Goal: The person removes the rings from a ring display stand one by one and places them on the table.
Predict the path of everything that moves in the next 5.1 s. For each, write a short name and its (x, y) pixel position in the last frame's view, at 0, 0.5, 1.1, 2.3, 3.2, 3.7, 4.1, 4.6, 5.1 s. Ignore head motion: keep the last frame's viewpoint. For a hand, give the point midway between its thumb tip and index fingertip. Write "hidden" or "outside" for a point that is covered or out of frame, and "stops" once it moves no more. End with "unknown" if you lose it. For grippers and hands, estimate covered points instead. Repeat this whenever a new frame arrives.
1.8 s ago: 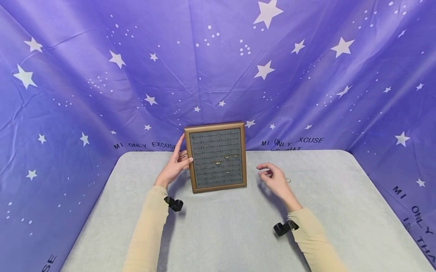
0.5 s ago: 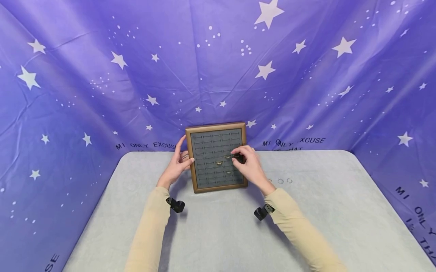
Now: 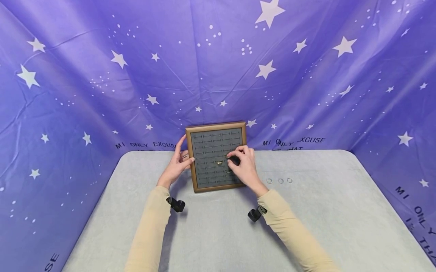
thin gold ring: (228, 158) (228, 159) (233, 160) (249, 166) (261, 174) (266, 181) (269, 185) (271, 189) (272, 189)
right hand: (231, 159) (231, 160) (237, 160) (253, 167) (265, 176) (271, 184) (274, 186) (275, 191) (277, 191)

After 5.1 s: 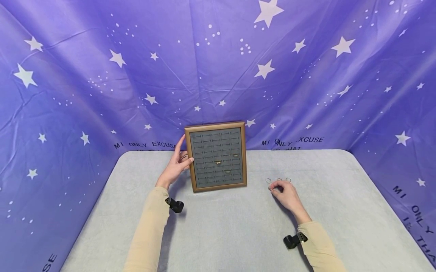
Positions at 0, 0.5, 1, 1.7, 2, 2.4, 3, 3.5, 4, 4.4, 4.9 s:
thin metal ring: (236, 156) (236, 156) (236, 156) (236, 156) (236, 156) (236, 156) (235, 156) (235, 158) (238, 160) (242, 162) (248, 166)
right hand: (276, 191) (276, 190) (273, 182) (257, 167) (251, 161) (242, 158) (238, 159) (239, 159) (242, 161) (246, 163) (252, 167)

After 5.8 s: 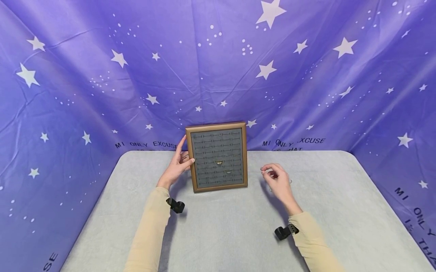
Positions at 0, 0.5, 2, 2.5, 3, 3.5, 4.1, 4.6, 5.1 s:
thin metal ring: (262, 170) (270, 174) (282, 187) (282, 187) (282, 188) (282, 188) hidden hidden (283, 188)
right hand: (266, 172) (274, 174) (287, 189) (288, 191) (289, 191) (290, 191) (280, 182) (261, 176) (244, 169)

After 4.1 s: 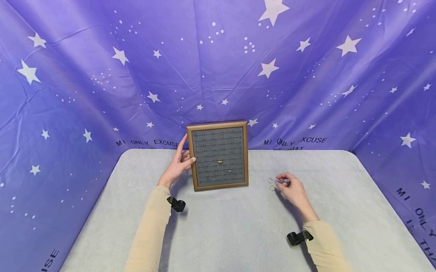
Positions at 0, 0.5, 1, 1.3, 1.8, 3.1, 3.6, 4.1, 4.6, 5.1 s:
wide gold ring: (220, 162) (220, 162) (220, 162) (220, 162) (220, 162) (219, 166) (222, 169) (227, 173) (234, 176) (242, 177)
right hand: (281, 181) (262, 175) (245, 168) (238, 165) (227, 163) (223, 168) (226, 173) (231, 176) (237, 177) (245, 178)

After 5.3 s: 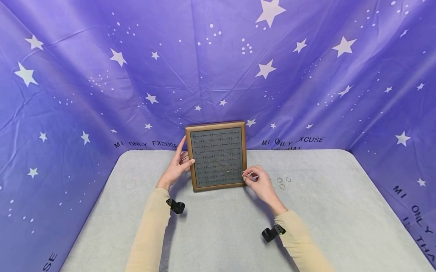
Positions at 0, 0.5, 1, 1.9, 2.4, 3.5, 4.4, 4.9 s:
wide gold ring: (243, 177) (250, 178) (257, 179) (271, 180) (281, 182) (291, 187) stops
right hand: (247, 178) (254, 180) (260, 181) (276, 182) (287, 182) (297, 188) (297, 187) (282, 183)

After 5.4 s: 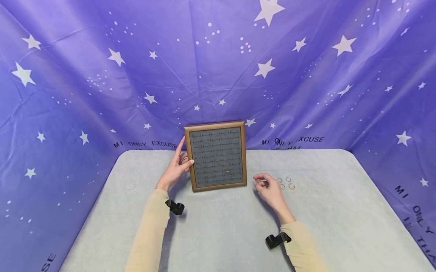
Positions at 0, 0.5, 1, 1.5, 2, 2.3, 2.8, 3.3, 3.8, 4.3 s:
slim gold ring: (228, 171) (228, 171) (228, 171) (227, 173) (228, 176) (231, 179) (241, 183) (253, 186) (263, 189) (270, 191)
right hand: (258, 183) (243, 179) (232, 175) (231, 175) (232, 178) (234, 180) (245, 185) (257, 189) (268, 192) (276, 193)

